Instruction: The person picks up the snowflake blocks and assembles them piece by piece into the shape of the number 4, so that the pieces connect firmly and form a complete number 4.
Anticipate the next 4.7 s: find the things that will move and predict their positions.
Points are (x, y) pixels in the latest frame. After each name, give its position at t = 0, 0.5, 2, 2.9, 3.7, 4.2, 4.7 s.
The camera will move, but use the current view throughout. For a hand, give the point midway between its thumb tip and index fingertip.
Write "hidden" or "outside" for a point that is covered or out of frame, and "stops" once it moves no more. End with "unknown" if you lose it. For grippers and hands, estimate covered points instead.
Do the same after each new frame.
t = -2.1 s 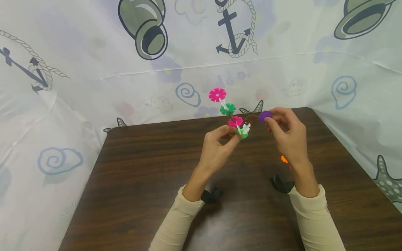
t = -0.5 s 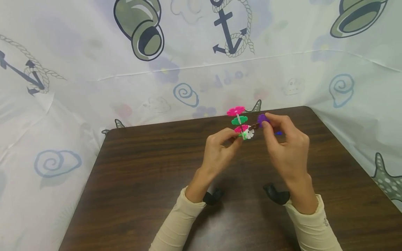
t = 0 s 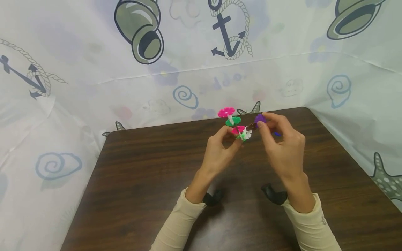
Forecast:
multicolored snowflake block assembly: (237, 128) (238, 137) (221, 124) (215, 124) stops
purple snowflake block: (260, 120) (254, 120) (242, 116) (235, 121) stops
green snowflake block: hidden hidden (290, 135) (290, 135) (290, 135) (288, 137) (283, 142)
left hand: (235, 137) (240, 137) (230, 128) (223, 127) stops
right hand: (255, 119) (251, 121) (293, 115) (296, 143) (290, 134) (285, 137) (281, 140)

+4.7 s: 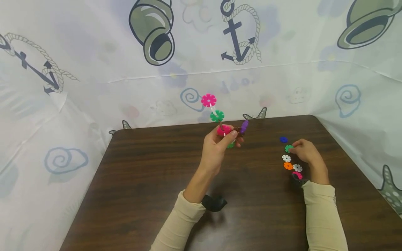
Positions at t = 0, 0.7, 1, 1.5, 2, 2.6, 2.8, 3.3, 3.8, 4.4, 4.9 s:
multicolored snowflake block assembly: (223, 128) (223, 129) (227, 131) (230, 132) (230, 133) (226, 132) (228, 132) (228, 132) (230, 133) (231, 135) (232, 137)
purple snowflake block: (244, 127) (245, 128) (248, 131) (251, 134) (251, 134) (234, 127) (222, 131) (190, 140) (158, 149) stops
green snowflake block: (289, 149) (279, 123) (277, 119) (264, 125) (260, 127) (240, 131) (244, 130) (252, 128) (252, 130) (252, 133) (252, 134)
left hand: (231, 132) (233, 133) (236, 136) (238, 138) (239, 138) (237, 137) (236, 136) (236, 136) (238, 135) (240, 137) (241, 138)
right hand: (286, 147) (276, 121) (275, 118) (264, 123) (258, 126) (239, 133) (238, 133) (250, 123) (251, 126) (250, 129) (250, 131)

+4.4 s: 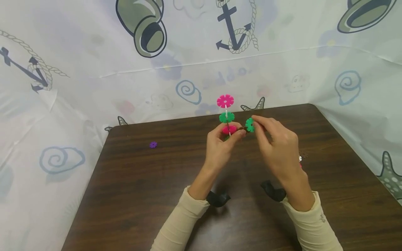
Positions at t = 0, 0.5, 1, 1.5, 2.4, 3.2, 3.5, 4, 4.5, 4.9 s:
blue snowflake block: (284, 129) (284, 129) (284, 129) (284, 129) (284, 129) (284, 129) (284, 129) (278, 132) (275, 136) (275, 126)
right hand: (248, 121) (248, 123) (247, 123) (267, 114) (313, 138) (292, 132) (283, 129) (271, 131) (265, 136) (265, 126)

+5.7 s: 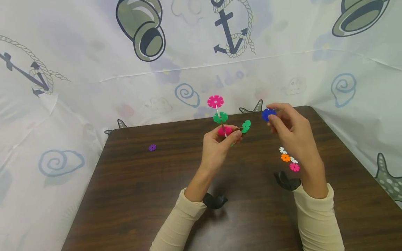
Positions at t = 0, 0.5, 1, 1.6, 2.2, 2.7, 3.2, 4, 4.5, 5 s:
multicolored snowflake block assembly: (224, 128) (226, 129) (226, 129) (225, 131) (224, 129) (221, 134) (214, 137) (194, 132) stops
green snowflake block: (246, 126) (247, 127) (248, 128) (246, 129) (245, 128) (242, 132) (237, 135) (217, 127) stops
blue snowflake block: (269, 115) (263, 117) (256, 122) (252, 124) (251, 122) (248, 125) (242, 127) (222, 118) stops
left hand: (234, 131) (236, 132) (236, 133) (235, 132) (233, 131) (231, 135) (225, 138) (205, 132) stops
right hand: (263, 113) (260, 116) (253, 120) (248, 122) (247, 121) (253, 110) (240, 130) (238, 143) (269, 140) (290, 148)

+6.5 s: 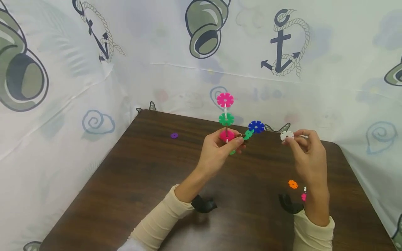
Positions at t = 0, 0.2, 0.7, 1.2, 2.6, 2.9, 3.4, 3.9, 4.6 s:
multicolored snowflake block assembly: (227, 133) (227, 133) (230, 136) (234, 139) (227, 148) stops
green snowflake block: (249, 134) (249, 134) (250, 139) (254, 142) (243, 146) stops
blue snowflake block: (256, 127) (256, 127) (258, 132) (262, 136) (249, 140) (252, 145) (250, 142) stops
white snowflake block: (287, 137) (289, 131) (290, 129) (282, 131) (256, 134) (259, 139) (257, 135) stops
left hand: (237, 139) (237, 139) (239, 140) (242, 143) (234, 149) stops
right hand: (285, 138) (286, 132) (288, 128) (279, 128) (254, 132) stops

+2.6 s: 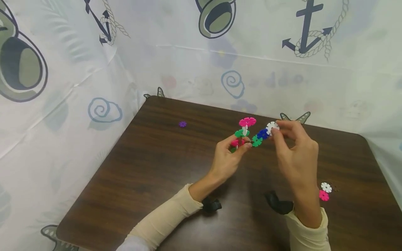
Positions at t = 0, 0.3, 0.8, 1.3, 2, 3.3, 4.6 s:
right hand: (271, 126) (274, 128) (272, 127) (270, 127) (273, 127) (272, 126) (327, 168)

